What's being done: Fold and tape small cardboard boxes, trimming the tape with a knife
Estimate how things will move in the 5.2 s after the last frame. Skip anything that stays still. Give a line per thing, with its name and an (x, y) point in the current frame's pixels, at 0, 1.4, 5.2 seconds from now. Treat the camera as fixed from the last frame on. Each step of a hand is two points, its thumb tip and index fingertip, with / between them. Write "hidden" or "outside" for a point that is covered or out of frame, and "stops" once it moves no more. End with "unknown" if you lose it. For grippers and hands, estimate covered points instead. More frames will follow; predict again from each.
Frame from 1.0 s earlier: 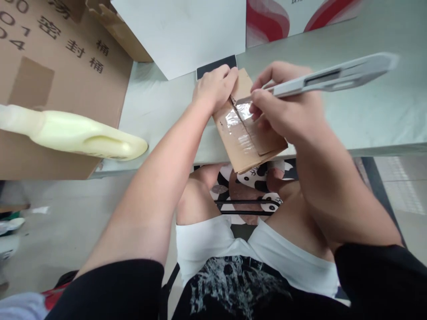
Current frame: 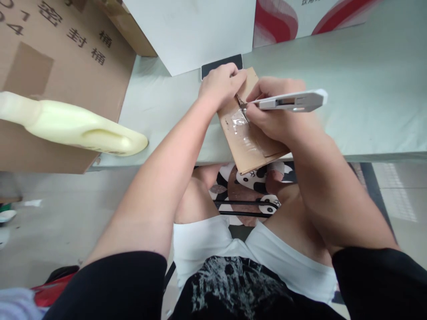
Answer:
small brown cardboard box: (250, 126) (249, 126) (219, 123)
white utility knife: (287, 102) (300, 101) (317, 96)
left hand: (244, 73)/(238, 87) (242, 73)/(234, 88) (184, 114)/(187, 115)
right hand: (248, 107)/(252, 110) (246, 112)/(258, 115) (295, 82)/(313, 71)

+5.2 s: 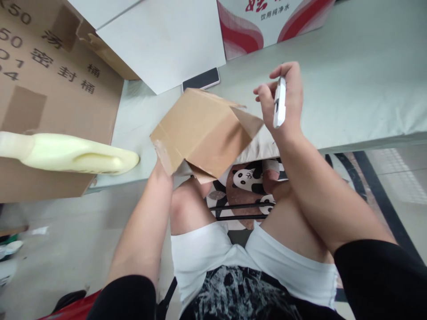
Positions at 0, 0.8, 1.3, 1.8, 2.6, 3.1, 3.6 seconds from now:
small brown cardboard box: (204, 133) (210, 120) (214, 121) (211, 145) (213, 133) (206, 156) (199, 179)
white utility knife: (280, 101) (252, 116) (266, 117) (279, 114) (279, 112) (255, 117) (235, 141)
left hand: (168, 130)/(172, 130) (192, 154)/(182, 146) (181, 157)/(178, 152) (160, 152)/(172, 150) (169, 149)/(169, 150) unknown
right hand: (258, 91)/(271, 81) (242, 109)/(247, 96) (249, 100)/(246, 93) (246, 98)/(239, 95) (249, 99)/(247, 99) (231, 128)/(239, 111) (226, 152)/(228, 132)

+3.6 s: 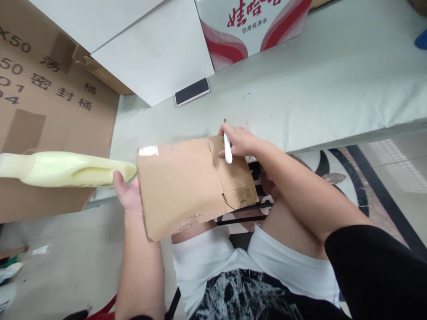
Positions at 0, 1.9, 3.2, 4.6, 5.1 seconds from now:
small brown cardboard box: (193, 185) outside stops
white utility knife: (228, 146) hidden hidden (218, 155) (209, 191)
small brown cardboard box: (105, 72) (105, 72) hidden (181, 162) (185, 163)

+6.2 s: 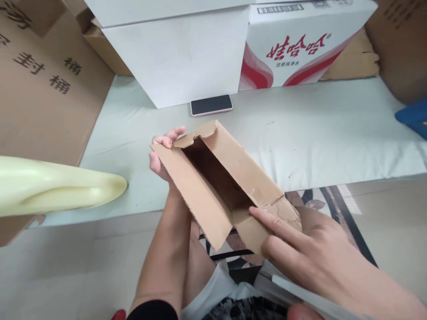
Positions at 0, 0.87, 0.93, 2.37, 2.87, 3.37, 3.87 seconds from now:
white utility knife: (317, 300) (362, 256) (368, 246) (356, 191) (353, 190) (360, 184) (345, 173)
small brown cardboard box: (220, 185) (233, 163) (234, 163) (233, 158) (236, 156) (243, 146) (246, 142)
left hand: (142, 149)/(170, 153) (128, 158)/(172, 154) (130, 157)/(171, 154) (146, 154)/(179, 151) (141, 154)/(182, 151) (147, 155)/(184, 151) (184, 148)/(183, 139)
right hand: (267, 312)/(279, 260) (339, 262)/(298, 237) (376, 255)/(312, 232) (351, 185)/(301, 156) (345, 178)/(292, 163) (348, 179)/(347, 138) (372, 164)/(313, 160)

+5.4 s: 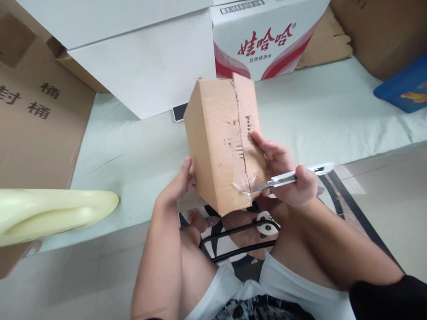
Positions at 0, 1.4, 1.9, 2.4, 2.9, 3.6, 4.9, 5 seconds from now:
white utility knife: hidden (307, 214) (310, 203) (315, 201) (329, 228) (332, 188) (286, 153) (287, 150)
small brown cardboard box: (223, 144) (226, 153) (226, 154) (227, 153) (229, 152) (228, 152) (223, 192) (226, 194)
left hand: (190, 156)/(209, 174) (250, 207)/(236, 181) (249, 207)/(235, 182) (247, 206)/(235, 183) (248, 206)/(237, 183) (239, 212)/(219, 176) (187, 149)/(190, 147) unknown

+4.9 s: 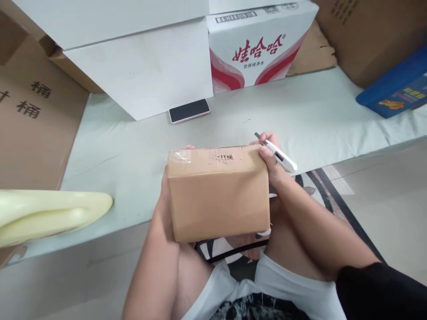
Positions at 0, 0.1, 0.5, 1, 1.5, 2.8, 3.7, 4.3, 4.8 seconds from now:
white utility knife: (278, 154) (279, 152) (283, 145) (292, 142) (256, 158) (255, 194) (242, 195) (233, 199) (220, 209)
small brown cardboard box: (219, 191) (222, 194) (221, 193) (212, 186) (199, 157) (196, 153) (208, 143) (200, 143) (206, 149)
right hand: (257, 149)/(260, 144) (259, 143)/(266, 141) (265, 136)/(273, 136) (278, 129)/(280, 132) (236, 158)/(251, 133) (225, 185)/(235, 173) (224, 177)/(234, 176) (222, 185)/(221, 194) (214, 196)/(214, 202)

